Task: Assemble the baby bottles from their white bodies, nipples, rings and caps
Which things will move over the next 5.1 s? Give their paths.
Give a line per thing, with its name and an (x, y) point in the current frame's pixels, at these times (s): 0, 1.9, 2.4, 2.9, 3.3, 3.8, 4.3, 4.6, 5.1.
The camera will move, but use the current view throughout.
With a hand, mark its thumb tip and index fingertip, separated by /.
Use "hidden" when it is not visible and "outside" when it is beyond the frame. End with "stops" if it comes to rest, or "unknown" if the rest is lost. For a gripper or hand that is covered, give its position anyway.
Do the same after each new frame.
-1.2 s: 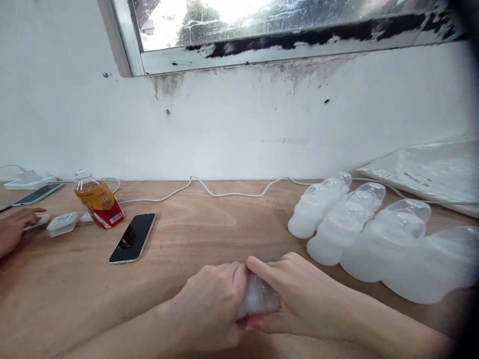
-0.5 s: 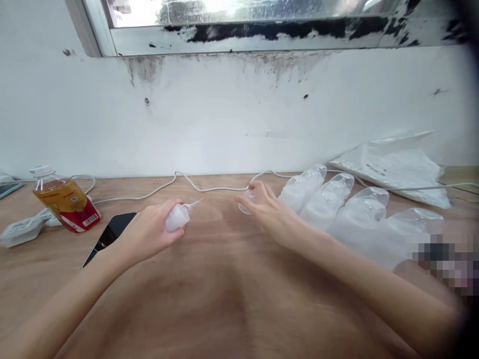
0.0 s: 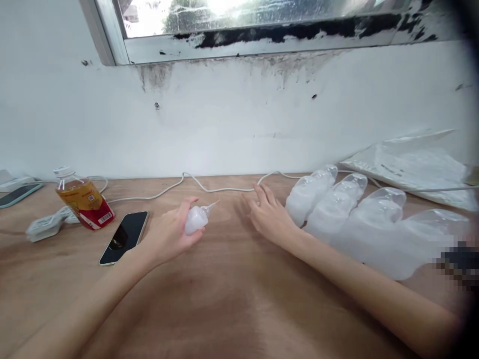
white bottle body: (192, 221) (154, 201) (158, 203) stops
white screw ring: (201, 214) (234, 253) (229, 252) (227, 253) (211, 218) stops
clear silicone nipple: (209, 208) (237, 251) (232, 249) (228, 247) (228, 216) (222, 214) stops
white bottle body: (318, 230) (318, 230) (318, 230) (318, 230) (318, 230) (318, 230) (318, 230) (318, 230) (267, 273)
left hand: (201, 227)/(198, 201) (167, 197)/(155, 186) (167, 196)/(135, 177) (235, 264)/(234, 246) (213, 221)/(210, 213) (209, 219)/(210, 207) (208, 219)/(208, 203) (213, 222)/(216, 207) (299, 306)/(280, 240)
right hand: (249, 215)/(242, 197) (242, 256)/(235, 246) (231, 250)/(229, 251) (229, 244)/(227, 247) (230, 216)/(225, 205) (224, 216)/(220, 204) (226, 218)/(224, 197) (325, 200)/(336, 178) (281, 240)/(281, 241)

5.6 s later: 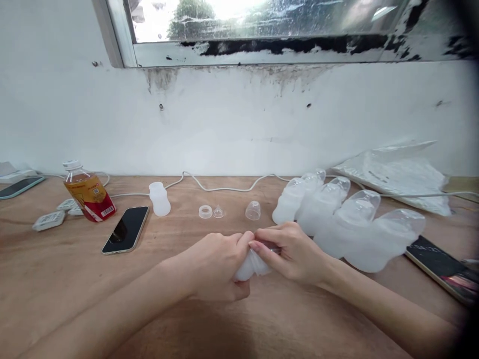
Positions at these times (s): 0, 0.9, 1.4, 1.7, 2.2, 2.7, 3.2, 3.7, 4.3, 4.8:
white bottle body: (244, 266) (212, 253) (216, 260) (217, 256) (216, 250) (201, 266) (191, 251) (184, 201) (176, 199) (177, 196)
clear dome cap: (269, 257) (262, 187) (269, 212) (270, 210) (267, 205) stops
white screw ring: (258, 261) (229, 250) (234, 255) (234, 252) (231, 246) (229, 259) (230, 228) (230, 245) stops
clear silicone nipple: hidden (243, 247) (249, 252) (249, 248) (245, 252) (241, 256) (235, 249) (231, 244) stops
left hand: (243, 280)/(249, 262) (212, 269)/(225, 256) (215, 275)/(225, 259) (217, 271)/(232, 249) (209, 251)/(223, 246) (210, 280)/(223, 248) (208, 258)/(213, 234) (192, 201)/(191, 184) (180, 196)/(179, 183) (211, 211)/(208, 184)
right hand: (251, 244)/(274, 259) (268, 197)/(262, 194) (262, 217)/(253, 202) (263, 212)/(252, 200) (222, 258)/(231, 265) (224, 225)/(212, 242) (240, 231)/(218, 226) (234, 257)/(229, 241) (231, 247)/(229, 247) (230, 242)/(228, 243)

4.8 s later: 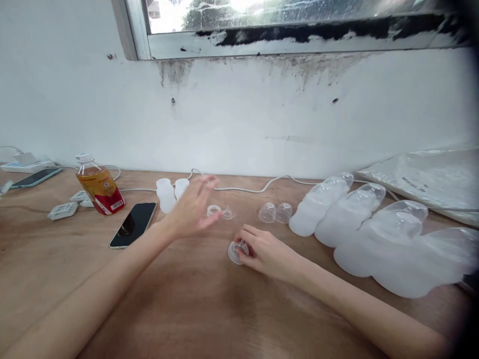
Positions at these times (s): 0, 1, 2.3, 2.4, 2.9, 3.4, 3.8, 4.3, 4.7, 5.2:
white screw ring: (238, 251) hidden (208, 206) stops
clear silicone nipple: (240, 248) (241, 211) (244, 212) stops
white bottle body: (305, 216) (305, 216) (305, 216) (305, 216) (305, 216) (305, 216) (305, 216) (262, 244) (255, 238) (235, 248)
clear dome cap: hidden hidden hidden hidden hidden hidden hidden (282, 219) (272, 218) (336, 188)
white screw ring: hidden hidden hidden hidden hidden hidden hidden (271, 229) (263, 228) (254, 246)
left hand: (222, 213)/(220, 184) (205, 215)/(210, 209) (212, 215)/(221, 209) (213, 215)/(222, 209) (213, 215)/(222, 211) (213, 215)/(222, 210) (212, 214)/(223, 208) (272, 253)/(267, 214) (261, 247)/(260, 226) (237, 256)/(262, 221)
right hand: (240, 248)/(237, 248) (237, 217)/(237, 205) (246, 214)/(240, 207) (247, 214)/(240, 206) (271, 216)/(268, 207) (262, 216)/(254, 201) (303, 196)/(299, 184) (253, 210)/(271, 224) (257, 208)/(285, 222) (347, 152)/(320, 185)

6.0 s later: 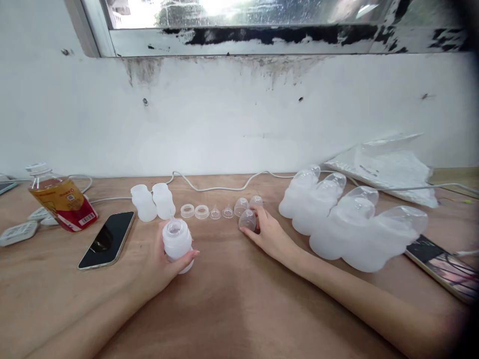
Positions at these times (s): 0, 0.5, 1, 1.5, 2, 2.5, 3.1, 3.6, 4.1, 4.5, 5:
white bottle body: (180, 251) (205, 290) (199, 311) (151, 296) (129, 221) stops
white screw ring: (176, 233) (223, 290) (216, 304) (242, 241) (220, 266) (211, 260) (197, 231) (198, 225) stops
clear silicone nipple: (174, 225) (198, 255) (232, 296) (228, 277) (225, 263) (215, 256) (217, 224) stops
left hand: (194, 249)/(183, 225) (210, 278)/(226, 256) (194, 330)/(206, 291) (174, 303)/(181, 278) (143, 223)/(128, 208) (191, 262)/(194, 236) (197, 239)/(198, 228) (197, 232)/(199, 218) (198, 232)/(197, 218) (197, 228)/(195, 217) (195, 226)/(192, 216)
right hand: (243, 227)/(248, 210) (209, 292)/(214, 298) (223, 322)/(206, 296) (244, 251)/(229, 241) (227, 271)/(216, 261) (216, 252)/(213, 256) (216, 225)/(216, 219) (217, 226)/(211, 218) (217, 227)/(212, 217) (276, 175)/(290, 163) unknown

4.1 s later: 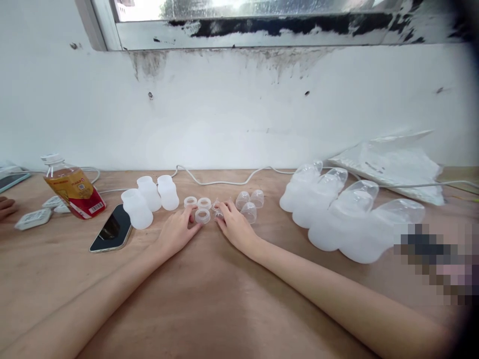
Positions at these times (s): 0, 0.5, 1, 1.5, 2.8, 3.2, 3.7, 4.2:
white bottle body: (328, 228) (328, 228) (328, 228) hidden (206, 255) (204, 248) (217, 251) (212, 252)
clear dome cap: hidden hidden hidden hidden (273, 211) (267, 212) (265, 210) (261, 208)
white screw ring: hidden hidden hidden hidden (217, 245) (213, 238) (229, 242) (223, 247)
clear silicone nipple: hidden hidden hidden hidden (224, 239) (218, 232) (236, 237) hidden
left hand: (201, 222)/(199, 209) (200, 218)/(197, 209) (197, 216)/(195, 207) (214, 220)/(212, 204) (220, 261)/(227, 223) (217, 254)/(220, 220) (227, 263)/(221, 227) (217, 268)/(224, 222)
right hand: (218, 218)/(214, 208) (278, 169)/(292, 156) unknown

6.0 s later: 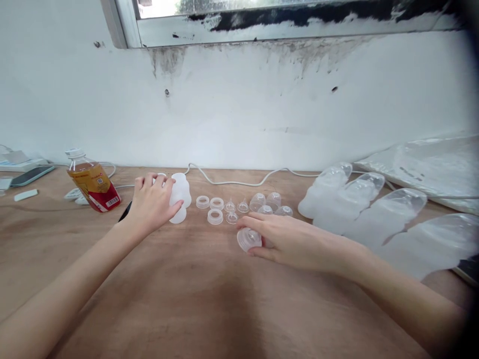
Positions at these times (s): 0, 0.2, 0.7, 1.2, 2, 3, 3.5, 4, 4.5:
white screw ring: (249, 238) (242, 246) (230, 250) (216, 246) hidden hidden (205, 213) stops
clear silicone nipple: (252, 236) (245, 243) (231, 242) (245, 220) (246, 215) (247, 216) stops
capped white baby bottle: hidden hidden (344, 208) (344, 208) (344, 208) (344, 208) (346, 206) (285, 234) (249, 255)
left hand: (181, 200)/(174, 183) (179, 200)/(176, 179) (236, 259)/(237, 233) (215, 251)/(224, 230) (198, 218)/(205, 209) (209, 220)/(213, 203) (212, 218)/(216, 198) (263, 255)/(256, 207) (250, 269)/(246, 244)
right hand: (253, 250)/(241, 237) (246, 259)/(237, 245) (239, 253)/(232, 253) (241, 223)/(231, 221) (247, 218)/(249, 219) (247, 211)/(247, 206) (336, 186)/(354, 173) (316, 228)/(322, 207) (251, 278)/(264, 260)

